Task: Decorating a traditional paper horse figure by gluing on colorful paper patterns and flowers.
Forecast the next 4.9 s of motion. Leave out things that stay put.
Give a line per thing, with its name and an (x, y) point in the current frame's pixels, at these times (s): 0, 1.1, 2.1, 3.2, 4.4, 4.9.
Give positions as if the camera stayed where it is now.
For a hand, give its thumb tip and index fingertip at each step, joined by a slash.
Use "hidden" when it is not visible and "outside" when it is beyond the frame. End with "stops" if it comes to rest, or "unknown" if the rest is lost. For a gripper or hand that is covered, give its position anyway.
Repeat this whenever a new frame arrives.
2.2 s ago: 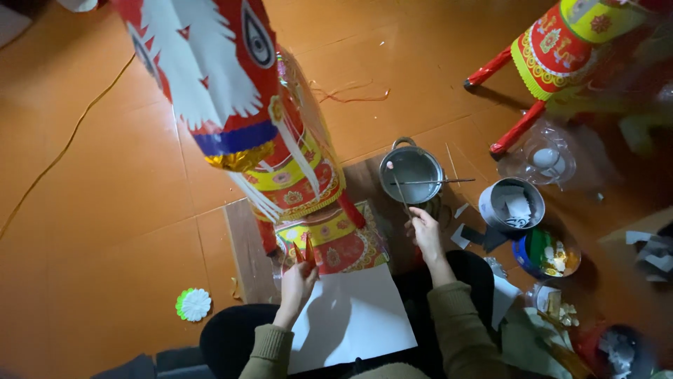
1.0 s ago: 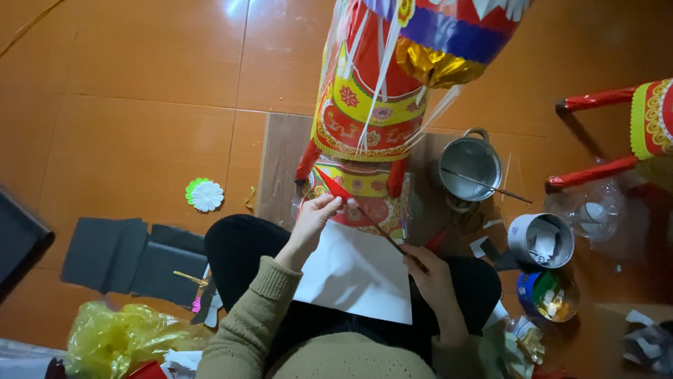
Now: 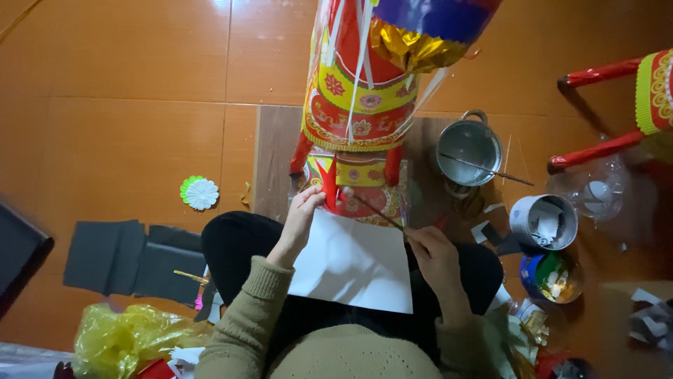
wooden glue stick: (379, 214) (378, 223) (464, 178) stops
red paper horse ear: (326, 184) (326, 184) (344, 182) hidden outside outside
red paper horse ear: (333, 177) (332, 177) (361, 189) outside outside outside
left hand: (330, 191)/(336, 193) (331, 192)/(339, 195) (355, 204)/(356, 206) unknown
right hand: (410, 238)/(405, 228) (406, 245)/(394, 235) (416, 200)/(410, 189) outside outside outside

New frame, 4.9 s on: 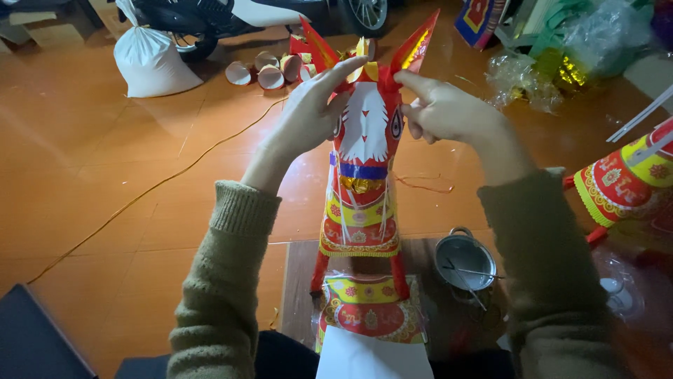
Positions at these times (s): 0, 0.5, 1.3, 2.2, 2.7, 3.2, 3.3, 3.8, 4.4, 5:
red paper horse ear: (320, 48) (320, 52) (319, 42) (327, 62) (332, 72) hidden hidden hidden hidden hidden
red paper horse ear: (414, 48) (405, 52) (403, 49) (403, 53) (396, 71) hidden hidden hidden hidden hidden
left hand: (344, 91)/(364, 58) (343, 89)/(363, 60) (346, 71)/(353, 31) (376, 69)/(383, 62) (320, 162)/(332, 148) (297, 217)/(297, 211) (304, 258)/(304, 261) (403, 373)/(406, 369) (243, 332)/(239, 326) (234, 353)/(228, 348)
right hand: (402, 103)/(390, 81) (402, 102)/(389, 83) (389, 99)/(387, 86) (396, 96)/(390, 91) (401, 152)/(393, 149) (437, 241)/(433, 226) (481, 285)/(479, 279) outside (496, 338)/(499, 335) unknown

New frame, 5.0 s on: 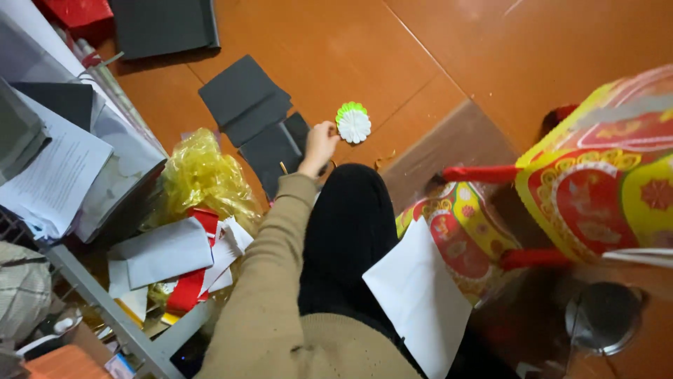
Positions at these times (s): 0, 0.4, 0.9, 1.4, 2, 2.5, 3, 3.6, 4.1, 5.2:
stack of white paper flowers: (354, 125) (359, 124) (407, 203) (438, 223) (421, 225) (415, 234) (420, 235) (423, 232) (419, 218) (417, 239)
left hand: (337, 137)/(335, 127) (357, 118)/(349, 121) (408, 203)/(406, 199) (428, 233)/(434, 225) (415, 225)/(419, 225) (420, 237)/(419, 231) (415, 237)/(420, 234) (422, 239)/(422, 233) (413, 222)/(409, 221) (419, 240)/(428, 214)

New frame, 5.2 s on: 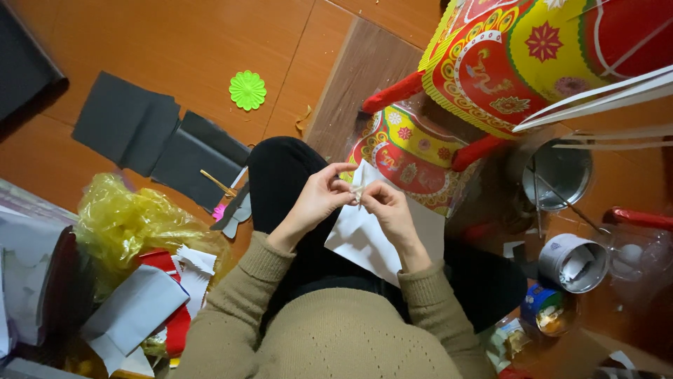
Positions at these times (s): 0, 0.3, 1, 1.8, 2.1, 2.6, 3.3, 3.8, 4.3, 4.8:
stack of white paper flowers: (359, 194) (362, 186) (361, 200) (363, 188) (359, 189) (270, 104) (255, 86) stops
single white paper flower: hidden hidden hidden hidden (372, 183) (442, 196) (406, 189) (378, 205) (312, 207) (308, 216)
stack of pink paper flowers: (219, 212) (219, 212) (219, 212) (219, 212) (219, 212) (219, 212) (219, 212) (198, 189) (300, 238) (309, 204)
left hand: (358, 196)/(357, 166) (355, 194)/(348, 164) (355, 196)/(352, 163) (364, 191)/(353, 172) (353, 186)/(340, 169) (259, 116)/(249, 106) (220, 209)/(217, 201) (197, 189)/(191, 191) (295, 236)/(292, 232) (312, 207)/(303, 201)
right hand: (356, 197)/(359, 200) (359, 193)/(360, 194) (358, 190)/(361, 195) (370, 186)/(367, 193) (389, 180)/(386, 185) (457, 178)/(456, 187) (423, 177)/(414, 172) (379, 207)/(376, 196) (325, 188)/(324, 190) (310, 216)/(312, 207)

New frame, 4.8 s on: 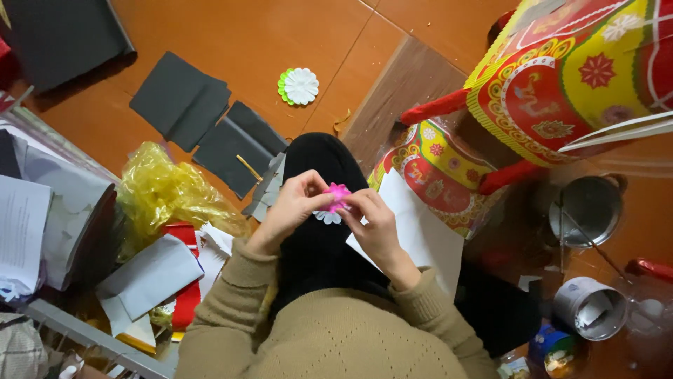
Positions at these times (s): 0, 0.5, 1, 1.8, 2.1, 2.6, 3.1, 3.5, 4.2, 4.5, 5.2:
wooden glue stick: (563, 229) (563, 229) (563, 229) (563, 229) (563, 229) (563, 229) (537, 233) (535, 244) (454, 234) stops
single white paper flower: (328, 215) (328, 215) (328, 215) (328, 215) (328, 215) (352, 176) (473, 200) (481, 191) (449, 182) (447, 183) (440, 187)
stack of pink paper flowers: (336, 197) (347, 191) (353, 182) (318, 111) (331, 87) stops
single pink paper flower: hidden hidden hidden (397, 179) (419, 178) hidden hidden hidden (461, 283) (455, 282) hidden
left hand: (340, 198)/(333, 192) (344, 197)/(348, 176) (347, 186)/(346, 159) (313, 121)/(299, 102) (330, 192)/(325, 164) (337, 168)/(332, 167) (442, 185)/(437, 185) (458, 179)/(465, 177) (433, 177)/(428, 160) (429, 172)/(441, 171) (426, 173)/(436, 171)
right hand: (338, 205)/(342, 198) (347, 200)/(352, 191) (356, 194)/(358, 194) (397, 181)/(405, 179) (415, 184)/(413, 177) (556, 238)/(557, 233) (516, 237)/(523, 229) (524, 260)/(522, 246) (468, 273)/(458, 256) (463, 272)/(454, 256) (460, 277)/(458, 254)

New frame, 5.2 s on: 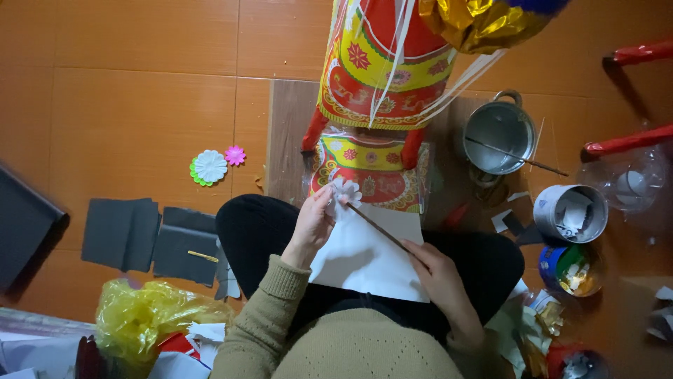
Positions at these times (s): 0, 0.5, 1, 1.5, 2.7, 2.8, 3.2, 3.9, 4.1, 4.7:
wooden glue stick: (381, 231) (380, 227) (436, 195) (485, 167) stops
single white paper flower: (344, 195) (344, 189) (344, 188) (351, 199) (346, 206) (346, 206) (348, 210) stops
single pink paper flower: hidden hidden hidden (508, 178) (373, 208) (365, 219) (347, 216) (352, 207) stops
left hand: (332, 188)/(343, 180) (331, 184)/(342, 175) (329, 182)/(338, 178) (342, 188)/(352, 180) (337, 197)/(345, 190) (337, 196)/(347, 190) (341, 199)/(351, 196) (346, 208)/(350, 208) (352, 206)/(355, 199) (354, 215)/(345, 189)
right hand: (413, 259)/(402, 239) (415, 258)/(407, 239) (442, 240)/(438, 226) (512, 180)/(514, 166) (373, 216)/(378, 208) (362, 222)/(365, 218) (350, 213)/(357, 213) (351, 216)/(362, 192) (351, 210)/(359, 197) (347, 213)/(351, 205)

